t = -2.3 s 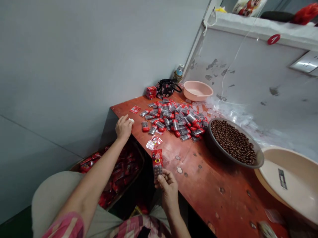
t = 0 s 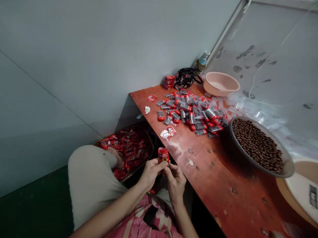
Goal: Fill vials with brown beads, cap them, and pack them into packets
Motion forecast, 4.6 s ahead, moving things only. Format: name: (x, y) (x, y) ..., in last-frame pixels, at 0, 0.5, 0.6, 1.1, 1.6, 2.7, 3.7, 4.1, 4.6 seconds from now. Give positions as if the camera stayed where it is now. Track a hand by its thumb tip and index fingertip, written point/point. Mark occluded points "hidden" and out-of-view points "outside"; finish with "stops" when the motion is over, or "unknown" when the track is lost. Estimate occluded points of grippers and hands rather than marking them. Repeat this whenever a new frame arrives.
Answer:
red printed packet: hidden hidden hidden (170, 131) (173, 131) (163, 143) (169, 141) stops
red-capped vial of brown beads: hidden hidden hidden hidden hidden (203, 134) (173, 154) stops
left hand: (166, 162)/(168, 162) (165, 167)/(166, 172) (163, 166)/(165, 170) (163, 143)/(163, 135) (170, 134)/(173, 129) (162, 143)/(163, 142) (168, 142)/(167, 143) (174, 147)/(173, 145) (174, 149)/(174, 150)
right hand: (166, 168)/(168, 166) (163, 170)/(169, 169) (161, 170)/(168, 168) (168, 163)/(169, 164) (179, 147)/(180, 144) (200, 138)/(199, 138) (174, 160)/(173, 156) stops

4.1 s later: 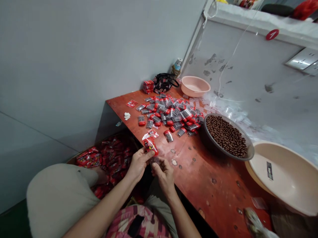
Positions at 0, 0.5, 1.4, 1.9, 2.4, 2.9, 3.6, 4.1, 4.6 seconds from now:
red printed packet: (150, 146) (150, 145) (148, 148) (145, 149) (145, 150) (145, 152) (129, 148) hidden hidden
red-capped vial of brown beads: (155, 157) (154, 157) (151, 159) (148, 161) (148, 162) (148, 163) (131, 152) hidden hidden
left hand: (153, 151)/(153, 149) (154, 153)/(155, 154) (151, 155)/(152, 156) (147, 155)/(151, 156) (147, 157)/(151, 157) (148, 159)/(150, 160) (133, 159)/(137, 158) (150, 139)/(153, 134) (151, 145)/(152, 137)
right hand: (155, 164)/(156, 159) (155, 163)/(155, 159) (154, 164)/(155, 159) (151, 169)/(153, 162) (151, 170)/(152, 164) (151, 172)/(152, 165) (146, 166)/(151, 160) (154, 160)/(154, 162) (158, 141)/(161, 136)

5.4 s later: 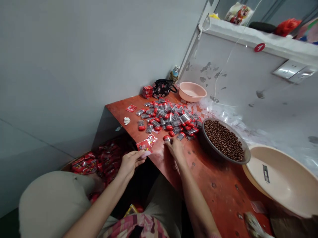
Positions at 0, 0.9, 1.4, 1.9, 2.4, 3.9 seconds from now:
red-capped vial of brown beads: (168, 139) (160, 142) (151, 158) (153, 158) (152, 158) hidden
left hand: (145, 149)/(144, 151) (142, 147)/(141, 148) (142, 148)/(142, 150) (147, 150)/(147, 147) (151, 153)/(152, 155) (129, 155)/(132, 153)
right hand: (168, 142)/(171, 142) (161, 146)/(160, 144) (156, 164)/(156, 158) (156, 163)/(157, 158) (156, 163)/(155, 159) (155, 162)/(156, 161)

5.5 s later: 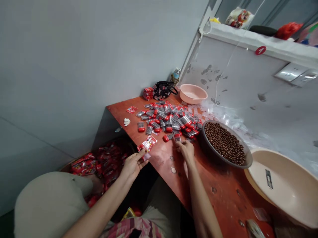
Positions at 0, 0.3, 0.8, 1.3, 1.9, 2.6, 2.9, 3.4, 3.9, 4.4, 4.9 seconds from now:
red printed packet: (144, 152) (144, 150) (151, 148) (152, 147) (152, 150) (149, 150) (150, 153) (143, 159) hidden hidden hidden
red-capped vial of brown beads: (177, 138) (155, 163) (155, 160) (155, 161) (154, 164) (152, 163) (152, 161) (145, 163) hidden hidden hidden
red printed packet: hidden hidden hidden hidden hidden hidden hidden hidden (149, 142) (153, 142) (150, 158)
left hand: (145, 151)/(144, 152) (145, 148)/(144, 149) (151, 150)/(151, 151) (154, 155)/(154, 158) (154, 157)/(155, 161) (152, 158)/(154, 161) (154, 161)/(154, 164) (146, 167)/(148, 170) (145, 152)/(143, 142) (152, 146)/(156, 143) (149, 157)/(148, 160)
right hand: (179, 140)/(179, 144) (157, 169)/(158, 169) (156, 167)/(157, 166) (156, 165)/(157, 165) (156, 167)/(156, 167) (155, 166)/(155, 165) (154, 166)/(155, 165) (146, 168)/(151, 166) (152, 165)/(151, 167) (161, 152)/(162, 148) (160, 146)/(158, 142)

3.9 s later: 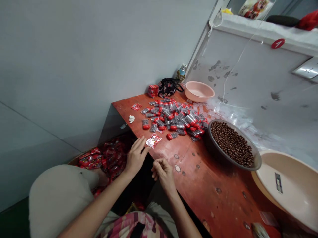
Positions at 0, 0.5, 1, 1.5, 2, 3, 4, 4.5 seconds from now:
red printed packet: (154, 140) (158, 140) (154, 156) (146, 149) (151, 145) (154, 145) (149, 148) (148, 150)
red-capped vial of brown beads: (172, 136) (172, 136) (172, 136) (172, 139) (157, 158) (157, 160) (153, 160) (151, 163)
left hand: (149, 149)/(147, 140) (157, 144)/(160, 141) (153, 155)/(153, 158) (146, 147)/(144, 151) (152, 147)/(151, 149) (157, 154)/(157, 159) (153, 156)/(154, 158) (152, 157)/(154, 159)
right hand: (156, 162)/(156, 165) (166, 150)/(167, 146) (165, 144)/(162, 140) (173, 142)/(172, 144) (161, 159)/(158, 158) (163, 158)/(158, 160) (157, 165)/(157, 162) (155, 167)/(156, 164)

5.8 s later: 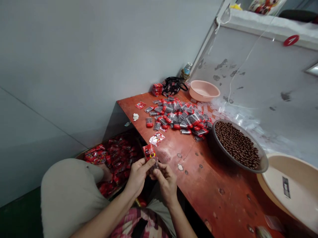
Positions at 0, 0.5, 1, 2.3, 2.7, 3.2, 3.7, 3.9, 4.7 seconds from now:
red printed packet: (150, 153) (144, 157) hidden hidden hidden hidden hidden hidden hidden
red printed packet: hidden hidden (158, 137) (155, 146) (140, 145) (128, 140) (137, 140) (141, 139) (143, 139)
red-capped vial of brown beads: (150, 122) (150, 122) (150, 122) (150, 122) (147, 121) (141, 141) (146, 151) (149, 151) (151, 150)
left hand: (154, 160)/(157, 160) (148, 165)/(152, 166) (157, 144)/(158, 136) (154, 146)/(157, 148) (141, 147)/(140, 150) (129, 142)/(129, 143) (141, 144)/(142, 146) (145, 147)/(145, 147) (150, 148)/(150, 153)
right hand: (157, 170)/(157, 166) (152, 165)/(157, 164) (159, 162)/(159, 165) (158, 141)/(157, 137) (149, 122)/(144, 121) (144, 144)/(142, 143) (148, 154)/(147, 152) (149, 155)/(149, 152) (151, 155)/(150, 153)

